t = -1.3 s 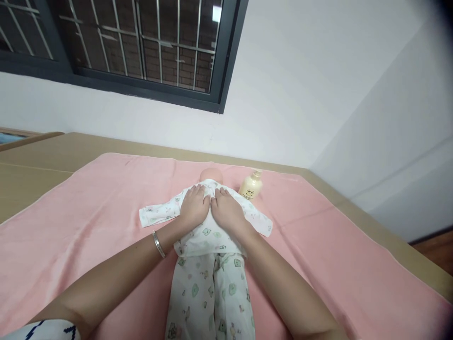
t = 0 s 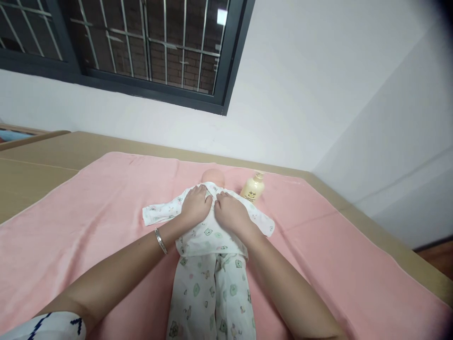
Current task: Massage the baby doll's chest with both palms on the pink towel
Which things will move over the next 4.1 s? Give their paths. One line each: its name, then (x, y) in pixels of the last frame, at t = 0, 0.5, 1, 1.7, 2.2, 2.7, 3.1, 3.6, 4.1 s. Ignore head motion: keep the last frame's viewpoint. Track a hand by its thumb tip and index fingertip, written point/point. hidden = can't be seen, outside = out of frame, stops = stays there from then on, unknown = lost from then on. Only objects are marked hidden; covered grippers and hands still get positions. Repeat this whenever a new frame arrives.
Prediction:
left hand: (209, 194)/(208, 188) (210, 197)/(207, 187) (211, 197)/(209, 188) (232, 170)/(238, 169) (239, 163)/(245, 171) (241, 162)/(249, 169) (243, 163)/(250, 169) (242, 165)/(249, 170) (245, 170)/(262, 168)
right hand: (218, 199)/(215, 200) (218, 197)/(222, 200) (237, 183)/(234, 183) (246, 181)/(254, 167) (252, 185)/(257, 170) (249, 191)/(255, 173) (251, 194)/(256, 176) (254, 185)/(256, 173) (255, 168)/(249, 162)

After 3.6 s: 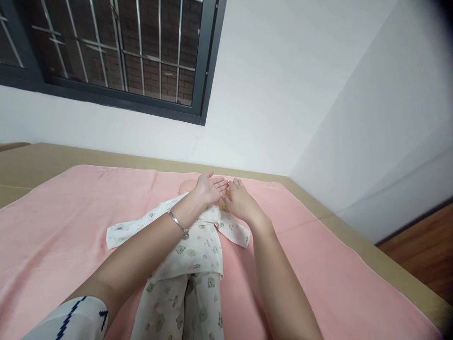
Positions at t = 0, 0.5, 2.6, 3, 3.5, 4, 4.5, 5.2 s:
left hand: (215, 174)/(223, 178) (213, 179)/(230, 177) (148, 185)/(163, 158) (160, 174)/(170, 170) (180, 199)/(185, 194) (180, 202)/(183, 197) (180, 204)/(185, 198) (182, 207)/(187, 200)
right hand: (227, 194)/(229, 181) (222, 177)/(219, 170) unknown

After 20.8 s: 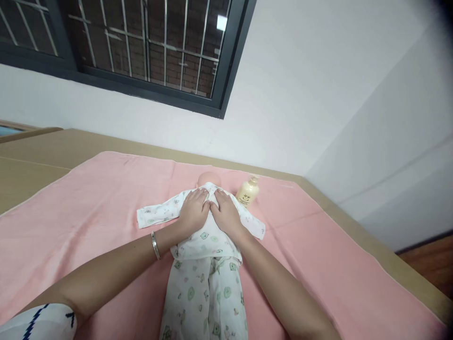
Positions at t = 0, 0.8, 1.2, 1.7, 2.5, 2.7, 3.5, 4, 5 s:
left hand: (207, 200)/(209, 192) (207, 201)/(208, 192) (207, 201)/(209, 192) (208, 202)/(210, 192) (204, 202)/(205, 196) (205, 204)/(205, 199) (211, 203)/(212, 194) (213, 203)/(213, 201) (209, 202)/(213, 193)
right hand: (212, 201)/(212, 189) (212, 203)/(215, 191) (212, 203)/(214, 191) (213, 202)/(212, 190) (208, 211)/(215, 198) (208, 212)/(214, 199) (218, 207)/(217, 204) (220, 196)/(214, 193) (220, 200)/(216, 189)

